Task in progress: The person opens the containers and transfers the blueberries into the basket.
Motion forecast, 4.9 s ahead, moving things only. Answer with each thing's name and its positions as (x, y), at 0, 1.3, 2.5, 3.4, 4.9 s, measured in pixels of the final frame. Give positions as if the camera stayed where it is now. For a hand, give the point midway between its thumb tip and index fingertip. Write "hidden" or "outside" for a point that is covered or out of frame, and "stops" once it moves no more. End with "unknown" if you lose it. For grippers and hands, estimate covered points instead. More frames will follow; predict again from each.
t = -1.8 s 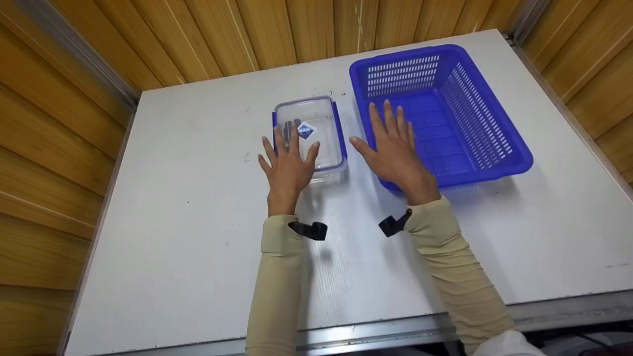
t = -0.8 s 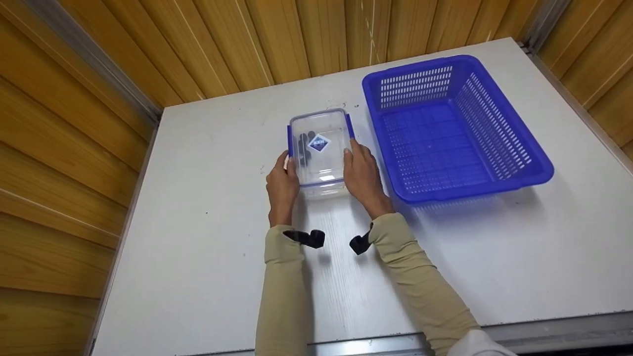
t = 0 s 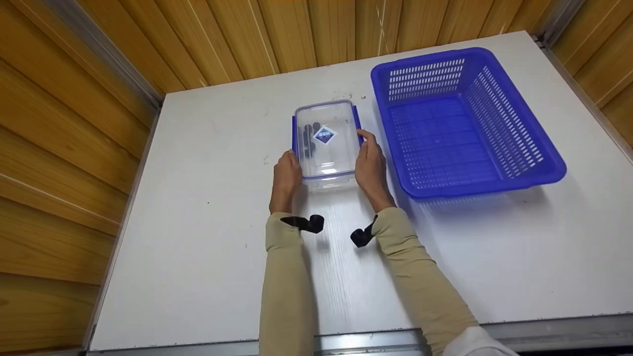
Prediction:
clear plastic lid with blue rim and label: (327, 139) (328, 139) (328, 140) (321, 128) (245, 167)
left hand: (299, 156) (301, 154) (293, 154) (292, 141) (226, 182)
right hand: (367, 139) (371, 144) (371, 144) (358, 135) (270, 189)

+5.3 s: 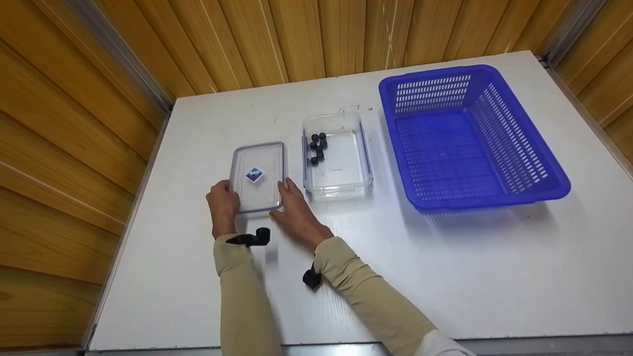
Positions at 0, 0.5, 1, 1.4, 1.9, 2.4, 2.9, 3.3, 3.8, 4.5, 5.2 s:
left hand: (236, 189) (235, 190) (236, 191) (235, 191) (258, 168) (311, 167) stops
right hand: (280, 199) (282, 201) (284, 201) (278, 202) (279, 175) (320, 148) (317, 160) (319, 169) (318, 169) (322, 156) unknown

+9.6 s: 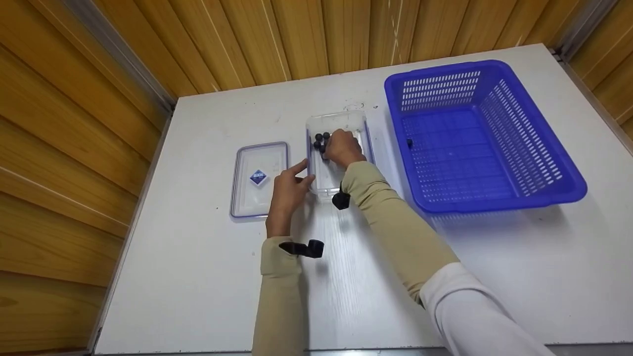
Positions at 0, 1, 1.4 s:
dark blueberry: (325, 156) (333, 141) (363, 110)
right hand: (333, 157) (339, 141) (370, 111)

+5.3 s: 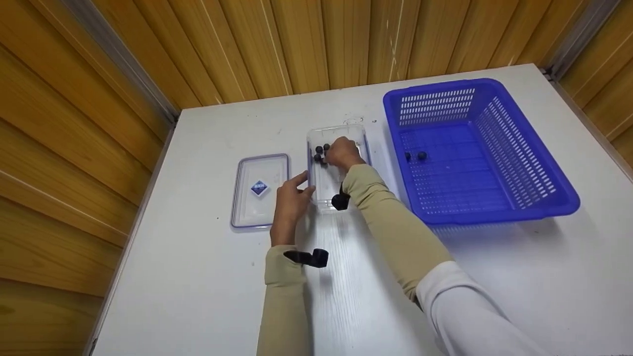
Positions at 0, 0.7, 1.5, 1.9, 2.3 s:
dark blueberry: (323, 162) (318, 170) (326, 157) (341, 143) (362, 121)
right hand: (333, 162) (324, 171) (331, 158) (348, 143) (369, 121)

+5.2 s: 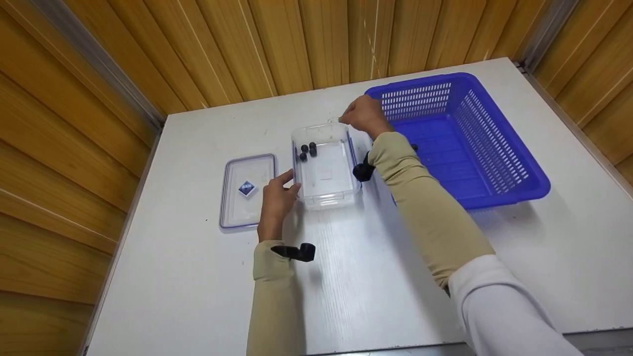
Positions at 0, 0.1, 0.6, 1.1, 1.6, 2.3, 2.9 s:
right hand: (348, 122) (340, 126) (321, 151) (314, 162) (316, 156) (312, 165) (317, 155)

